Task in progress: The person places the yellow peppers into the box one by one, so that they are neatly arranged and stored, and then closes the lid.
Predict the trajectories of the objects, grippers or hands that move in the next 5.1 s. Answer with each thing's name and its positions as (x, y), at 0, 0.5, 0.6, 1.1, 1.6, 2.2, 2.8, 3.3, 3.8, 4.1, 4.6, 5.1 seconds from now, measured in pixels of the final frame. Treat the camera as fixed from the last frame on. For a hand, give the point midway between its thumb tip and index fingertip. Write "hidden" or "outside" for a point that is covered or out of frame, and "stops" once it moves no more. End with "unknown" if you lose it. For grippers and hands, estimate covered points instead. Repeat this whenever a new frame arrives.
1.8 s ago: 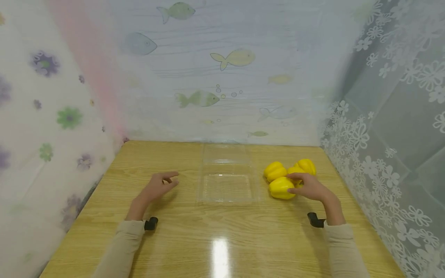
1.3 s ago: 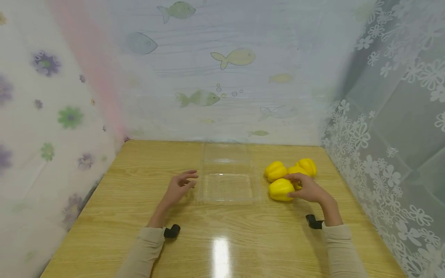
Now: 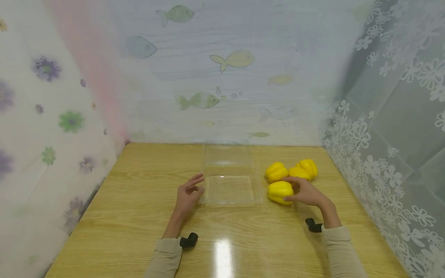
yellow bell pepper: (280, 192) (280, 192) (280, 191) (281, 187) (280, 186) (278, 184) (274, 180) (267, 176) (260, 177) (253, 177) (242, 177) (235, 178)
right hand: (280, 188) (280, 189) (281, 189) (281, 185) (280, 185) (278, 183) (275, 178) (270, 175) (262, 176) (255, 176) (245, 176) (237, 176)

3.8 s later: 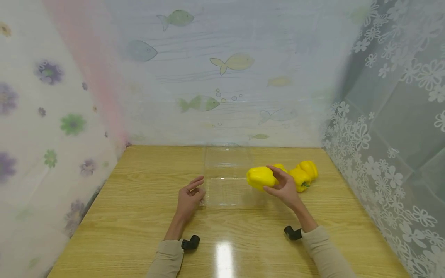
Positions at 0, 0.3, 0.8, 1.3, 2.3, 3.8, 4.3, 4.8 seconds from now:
yellow bell pepper: (261, 178) (254, 179) (243, 179) (236, 181) (222, 183) (217, 181) stops
right hand: (263, 177) (256, 178) (246, 178) (238, 178) (223, 179) (219, 176) stops

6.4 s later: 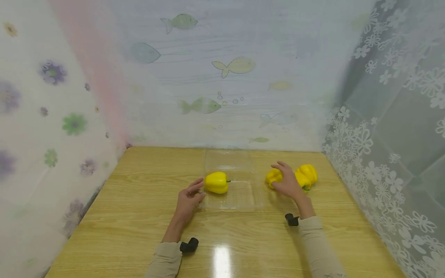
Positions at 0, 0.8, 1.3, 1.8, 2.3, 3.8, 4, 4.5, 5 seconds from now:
yellow bell pepper: (275, 178) (269, 177) (268, 176) (269, 177) (269, 177) (271, 174) (270, 173) (269, 169) (263, 170)

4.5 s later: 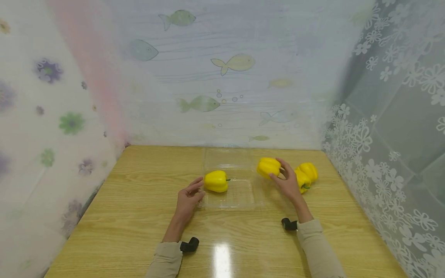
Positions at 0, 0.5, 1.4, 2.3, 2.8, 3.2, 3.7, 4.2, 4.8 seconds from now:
yellow bell pepper: (269, 168) (263, 168) (250, 172) (243, 176) (242, 177) (240, 179) (240, 180) stops
right hand: (271, 166) (265, 166) (253, 170) (245, 171) (243, 171) (240, 173) (240, 174) stops

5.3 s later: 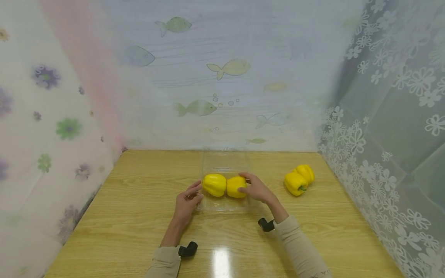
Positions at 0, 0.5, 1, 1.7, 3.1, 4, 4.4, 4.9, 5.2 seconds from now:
right hand: (237, 181) (237, 179) (242, 175) (257, 172) (293, 181) stops

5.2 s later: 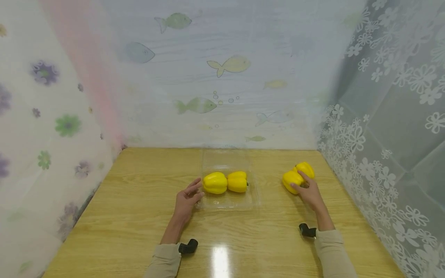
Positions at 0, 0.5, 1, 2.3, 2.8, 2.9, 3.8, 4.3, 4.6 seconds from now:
yellow bell pepper: (293, 181) (293, 181) (288, 182) (270, 180) (260, 182) (258, 182) (234, 191) (228, 192) (225, 192)
right hand: (293, 177) (294, 177) (289, 178) (272, 178) (261, 180) (259, 181) (236, 188) (229, 188) (226, 188)

